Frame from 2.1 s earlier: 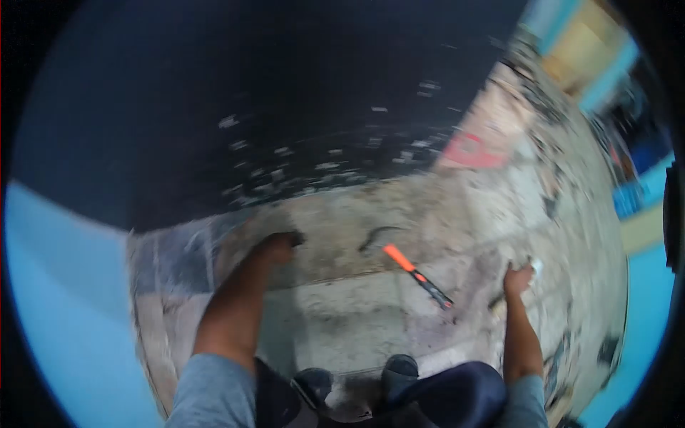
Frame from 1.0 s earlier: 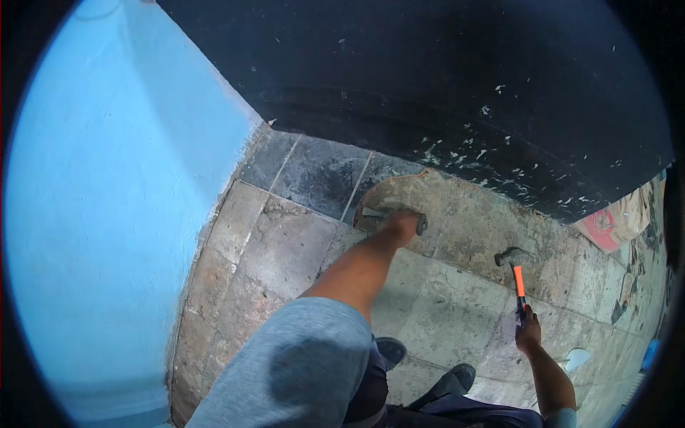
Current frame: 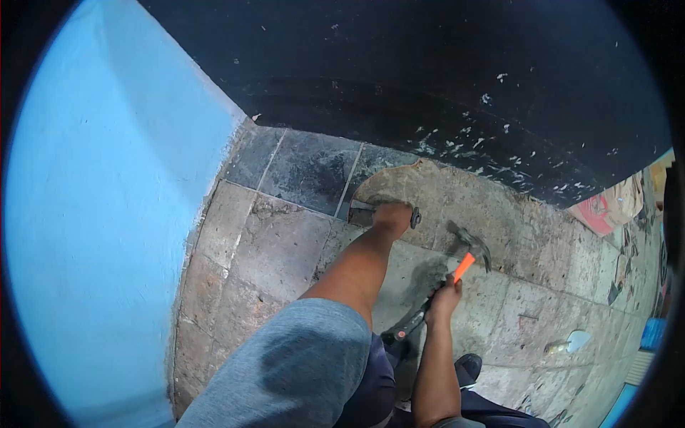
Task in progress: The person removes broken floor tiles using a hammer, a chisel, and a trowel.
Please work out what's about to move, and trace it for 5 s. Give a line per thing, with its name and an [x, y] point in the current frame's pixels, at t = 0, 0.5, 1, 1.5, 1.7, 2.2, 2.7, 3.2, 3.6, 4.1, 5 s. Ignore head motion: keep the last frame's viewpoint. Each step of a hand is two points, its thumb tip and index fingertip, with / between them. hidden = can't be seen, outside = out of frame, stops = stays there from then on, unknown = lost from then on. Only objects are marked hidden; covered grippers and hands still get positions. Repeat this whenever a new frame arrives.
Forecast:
orange and black claw hammer: [452, 281] [478, 269] [433, 277] [429, 271] [435, 272] [428, 267] [466, 280] [460, 275] [424, 271] [434, 274] [461, 275]
right hand: [451, 273]/[446, 277] [484, 261]/[475, 265] [433, 268]/[427, 276] [429, 262]/[424, 270] [437, 265]/[430, 273] [431, 257]/[428, 264] [475, 269]/[465, 275] [464, 266]/[458, 270] [422, 261]/[420, 264] [435, 269]/[437, 268] [456, 268]/[457, 270]

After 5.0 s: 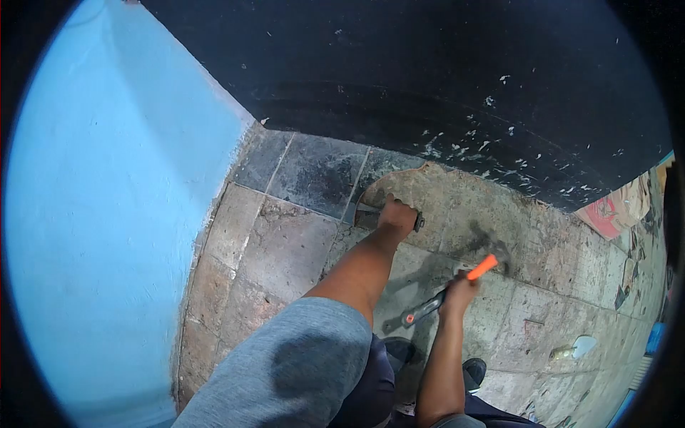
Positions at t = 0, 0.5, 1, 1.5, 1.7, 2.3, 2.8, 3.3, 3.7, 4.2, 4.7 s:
orange and black claw hammer: [466, 278] [435, 274] [469, 280] [486, 275] [442, 272] [463, 279] [449, 279] [482, 280] [487, 286] [508, 287] [461, 279]
steel chisel with black grip: [392, 216] [390, 214] [420, 203] [406, 201] [407, 199] [405, 196] [418, 208] [439, 197] [441, 196] [445, 194] [437, 198]
left hand: [407, 218]/[405, 220] [408, 217]/[407, 218] [425, 219]/[434, 208] [409, 215]/[424, 198] [410, 214]/[423, 198] [415, 205]/[422, 195] [426, 216]/[433, 210] [442, 209]/[451, 204] [446, 206]/[452, 203] [448, 202]/[453, 199] [441, 210]/[445, 204]
right hand: [461, 272]/[462, 273] [428, 272]/[428, 270] [464, 276]/[463, 276] [493, 266]/[484, 270] [446, 260]/[442, 264] [472, 266]/[460, 272] [452, 267]/[446, 273] [488, 271]/[480, 277] [498, 276]/[488, 279] [521, 279]/[509, 279] [464, 267]/[459, 271]

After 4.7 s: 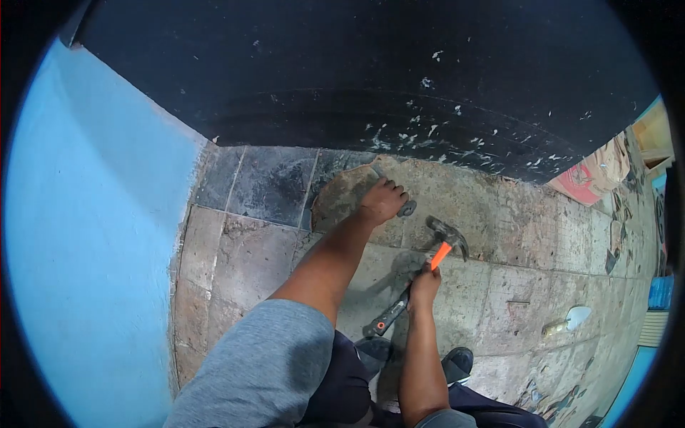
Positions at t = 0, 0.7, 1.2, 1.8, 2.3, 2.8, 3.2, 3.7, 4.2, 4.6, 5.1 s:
orange and black claw hammer: [428, 271] [445, 272] [429, 267] [406, 272] [391, 271] [460, 292] [473, 311] stops
steel chisel with black grip: [391, 192] [362, 200] [365, 197] [360, 197] [346, 196] [413, 225] [402, 246] [467, 297] [432, 363] [416, 352] [427, 338]
pointed steel trowel: [573, 320] [573, 320] [573, 320] [573, 320] [573, 320] [573, 320] [578, 319] [573, 318] [394, 267] [314, 269] [309, 268]
left hand: [396, 203]/[400, 196] [370, 208]/[375, 203] [371, 205]/[375, 200] [369, 206]/[372, 200] [352, 207]/[355, 199] [419, 235]/[420, 223] [408, 259]/[411, 243] [473, 318]/[473, 304] [477, 389]/[485, 373] [462, 395]/[467, 379] [464, 385]/[461, 386]
right hand: [428, 259]/[423, 264] [453, 263]/[442, 267] [436, 257]/[425, 265] [405, 261]/[398, 267] [383, 259]/[380, 266] [456, 305]/[460, 299] [550, 326]/[554, 326] [551, 314]/[546, 315] [431, 297]/[431, 284] [342, 288]/[340, 292] [335, 291]/[334, 292]

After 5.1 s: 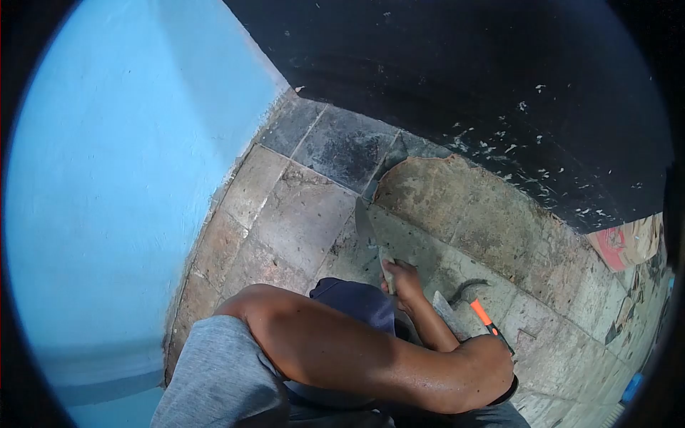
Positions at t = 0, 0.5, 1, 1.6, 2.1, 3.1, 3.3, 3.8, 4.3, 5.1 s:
steel chisel with black grip: [459, 330] [459, 321] [460, 320] [468, 324] [458, 322] [444, 313] [445, 314] [448, 314] [452, 312] [449, 321]
pointed steel trowel: [369, 234] [416, 217] [411, 212] [403, 223] [431, 197] [466, 181] [456, 182] [453, 193] [437, 176] [443, 174]
dark triangular tile shard: [395, 153] [395, 153] [398, 153] [400, 154] [400, 154] [430, 168] [422, 165] [422, 165] [416, 166] [423, 181]
left hand: [475, 384]/[473, 384] [475, 375]/[480, 365] [477, 373]/[480, 363] [484, 373]/[485, 366] [479, 370]/[479, 361] [470, 358]/[470, 349] [471, 357]/[471, 347] [462, 360]/[459, 354] [472, 356]/[467, 351] [463, 364]/[466, 357]
right hand: [385, 264]/[381, 264] [421, 260]/[429, 243] [418, 253]/[423, 244] [414, 253]/[417, 244] [427, 223]/[433, 217] [465, 209]/[470, 202] [450, 214]/[453, 205] [468, 228]/[471, 215] [429, 204]/[435, 198] [438, 206]/[445, 201]

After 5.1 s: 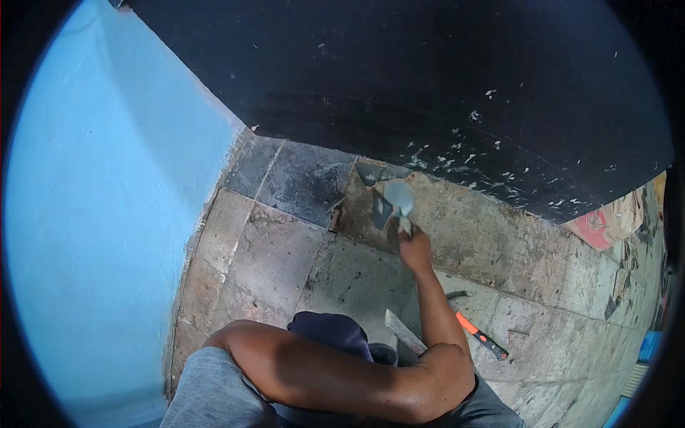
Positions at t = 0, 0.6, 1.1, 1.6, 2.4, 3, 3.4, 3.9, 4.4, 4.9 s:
steel chisel with black grip: [422, 348] [433, 353] [436, 350] [438, 351] [432, 356] [429, 349] [433, 355] [426, 345] [448, 358] outside
pointed steel trowel: [399, 201] [421, 195] [397, 175] [403, 167] [427, 210] [437, 243] [408, 252] [374, 203] [417, 246] [512, 327]
dark triangular tile shard: [381, 210] [390, 234] [390, 234] [390, 234] [390, 234] [390, 234] [388, 227] [397, 195] [454, 226] [563, 335]
grey tile shard with brown underside: [368, 172] [368, 172] [366, 177] [365, 178] [365, 178] [365, 178] [365, 178] [372, 174] [385, 229] [378, 256]
left hand: [441, 386]/[444, 378] [450, 390]/[452, 386] [447, 389]/[451, 385] [446, 393]/[450, 390] [448, 395]/[446, 389] [446, 386]/[444, 380] [446, 392]/[450, 388] [458, 378]/[460, 366] [482, 381]/[479, 376] outside
right hand: [401, 230]/[408, 223] [446, 251]/[445, 227] [428, 194]/[425, 191] [437, 195]/[435, 195] [445, 236]/[443, 231] [460, 280]/[459, 271] [432, 275]/[434, 272] [390, 226]/[397, 221] [442, 282]/[443, 268] [495, 381]/[502, 372]

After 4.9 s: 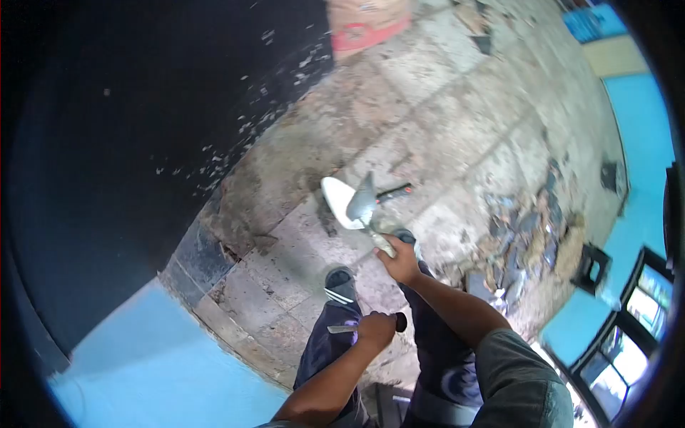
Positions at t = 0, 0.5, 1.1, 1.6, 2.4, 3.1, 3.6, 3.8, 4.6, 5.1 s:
steel chisel with black grip: [368, 326] [323, 402] outside [227, 411] [230, 414] [225, 410] [239, 410] [238, 408] [246, 410] [236, 408]
pointed steel trowel: [348, 209] [450, 294] [374, 339] [304, 328] [262, 283] [232, 249] [277, 208] [315, 201] [343, 184] [256, 230]
grey tile shard with brown underside: [264, 244] [264, 244] [264, 244] [264, 244] [264, 244] [264, 244] [277, 190] [325, 182] [441, 133] [441, 133]
small dark rectangular tile shard: hidden hidden hidden hidden [250, 207] [250, 207] [250, 207] [250, 207] [341, 153] hidden
left hand: [387, 327]/[389, 323] [334, 400]/[329, 389] outside/[300, 424] [248, 414]/[243, 408] [245, 411]/[243, 412] [241, 409]/[239, 409] [260, 408]/[254, 408] [261, 406]/[255, 405] [267, 408]/[262, 405] [258, 407]/[253, 407]
right hand: [377, 251]/[380, 237] [440, 318]/[446, 317] [388, 364]/[389, 360] [317, 355]/[329, 345] [273, 297]/[286, 290] [244, 271]/[255, 267] [284, 237]/[298, 230] [309, 233]/[319, 233] [345, 200]/[349, 204] [274, 257]/[282, 244]

